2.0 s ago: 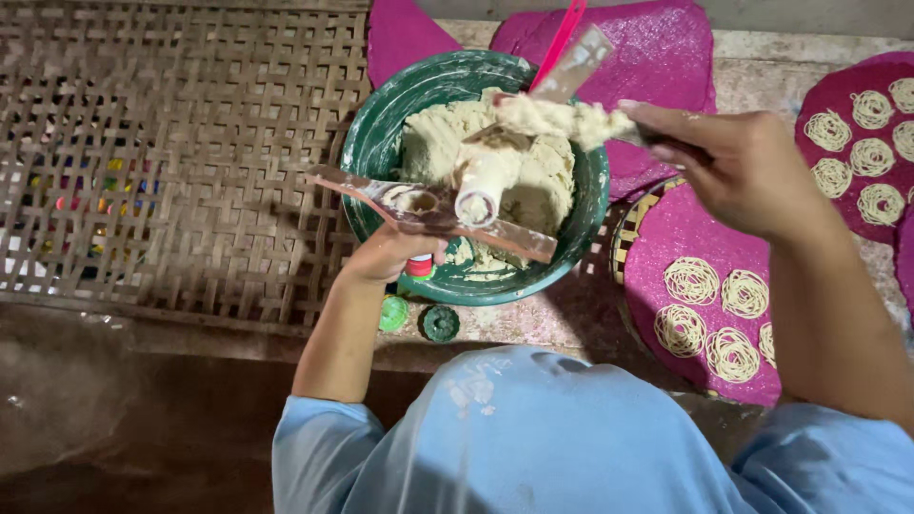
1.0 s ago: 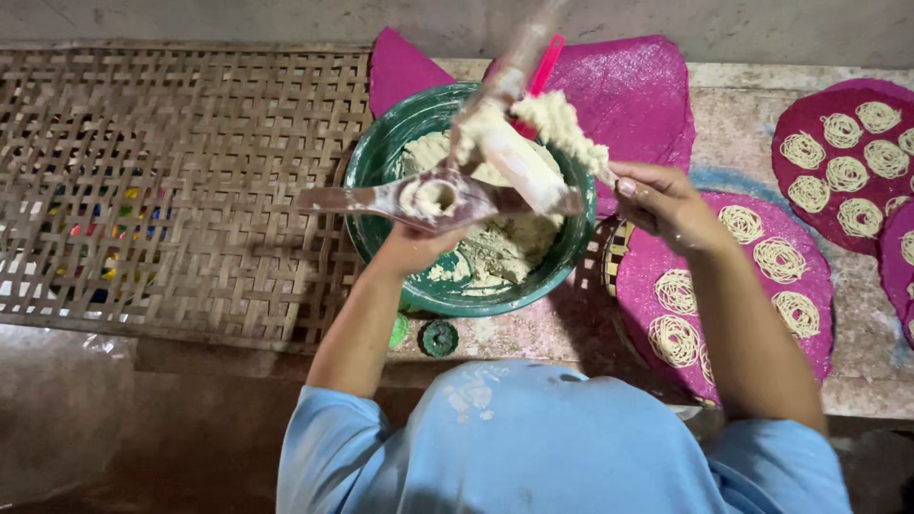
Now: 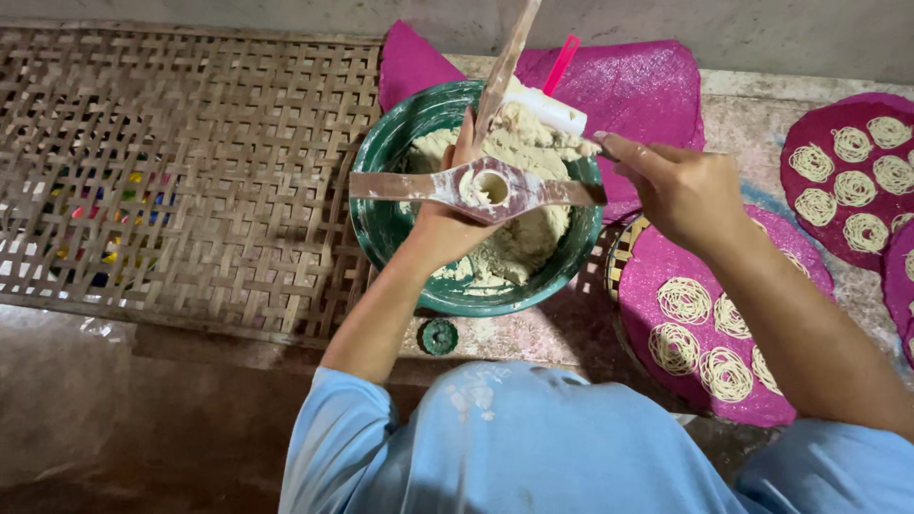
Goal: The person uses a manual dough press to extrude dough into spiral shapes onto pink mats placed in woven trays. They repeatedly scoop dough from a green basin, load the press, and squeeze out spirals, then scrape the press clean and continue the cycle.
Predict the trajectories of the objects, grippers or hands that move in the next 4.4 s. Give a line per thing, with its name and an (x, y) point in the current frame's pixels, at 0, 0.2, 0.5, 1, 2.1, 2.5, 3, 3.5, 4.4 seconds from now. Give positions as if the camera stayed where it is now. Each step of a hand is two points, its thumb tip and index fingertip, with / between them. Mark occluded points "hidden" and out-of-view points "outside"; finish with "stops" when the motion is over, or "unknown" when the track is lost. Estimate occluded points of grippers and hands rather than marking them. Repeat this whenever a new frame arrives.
wooden dough press: (486, 183) (484, 183) (452, 180) (467, 214) (408, 160) (435, 194) (472, 167) (416, 163) (455, 213)
dough knife with wooden handle: (588, 146) (573, 150) (612, 133) (501, 232) (571, 168) (548, 155) (532, 186) (525, 209) (478, 228)
left hand: (522, 212)/(460, 111) (524, 219)/(466, 107) (487, 197)/(469, 118) (487, 244)/(489, 182) (427, 193)/(426, 171) (436, 238)/(448, 219) (495, 204)/(497, 194) (456, 190)/(442, 167) (460, 231)/(462, 175)
right hand: (615, 172)/(596, 151) (602, 180)/(586, 155) (640, 154)/(628, 134) (546, 239)/(528, 225) (569, 204)/(563, 171) (575, 189)/(565, 153) (541, 211)/(543, 180) (544, 223)/(536, 200) (507, 227)/(486, 219)

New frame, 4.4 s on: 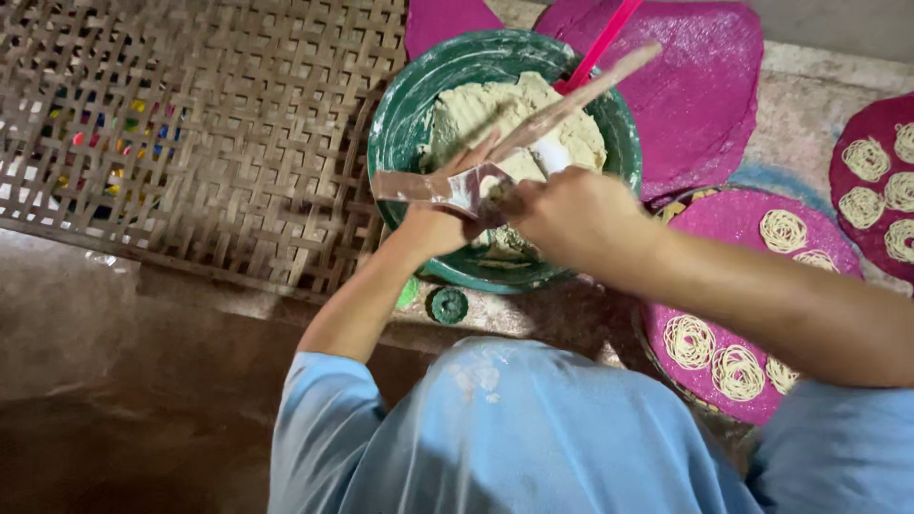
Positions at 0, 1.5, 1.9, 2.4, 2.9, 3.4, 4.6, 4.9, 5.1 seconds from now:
wooden dough press: (483, 183) (768, 341) outside outside (811, 343) (782, 277) (809, 257) (846, 261) (774, 311)
dough knife with wooden handle: (503, 200) (547, 183) stops
woven tray with pink mat of spirals: (743, 307) (743, 307) (727, 295) (735, 302) (795, 318) (795, 318) (795, 318) (765, 318) (768, 312)
left hand: (486, 202)/(495, 142) (724, 366)/(740, 342) (712, 235)/(693, 204) (660, 323)/(629, 281) (742, 221)/(800, 215) (711, 182)/(734, 186) (701, 250)/(711, 235) (678, 284)/(700, 254) (721, 246)/(749, 231)
right hand: (543, 208)/(519, 196) (841, 437)/(831, 347) outside/(905, 432) (893, 439)/(869, 375) (879, 384)/(789, 393) (832, 315)/(801, 350) (849, 299)/(820, 323) (879, 312)/(825, 331) (839, 347)/(793, 382)

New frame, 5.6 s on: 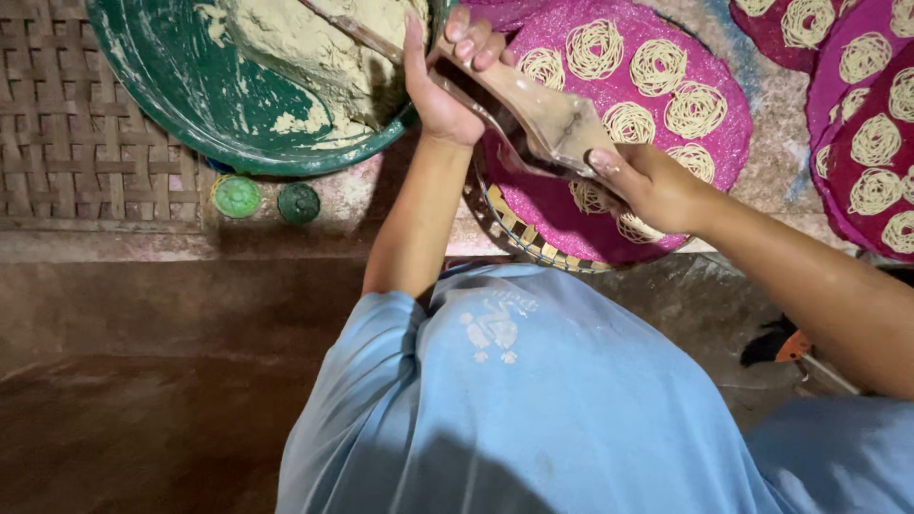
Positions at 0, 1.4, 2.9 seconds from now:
wooden dough press: (546, 126) (616, 76) outside
woven tray with pink mat of spirals: (614, 136) (611, 144) (604, 116)
empty pink mat: (493, 10) (493, 10) outside
left hand: (413, 20)/(451, 47) (481, 168)/(488, 120) outside
right hand: (601, 154)/(612, 198) (654, 119)/(643, 147) (883, 366)/(874, 316)

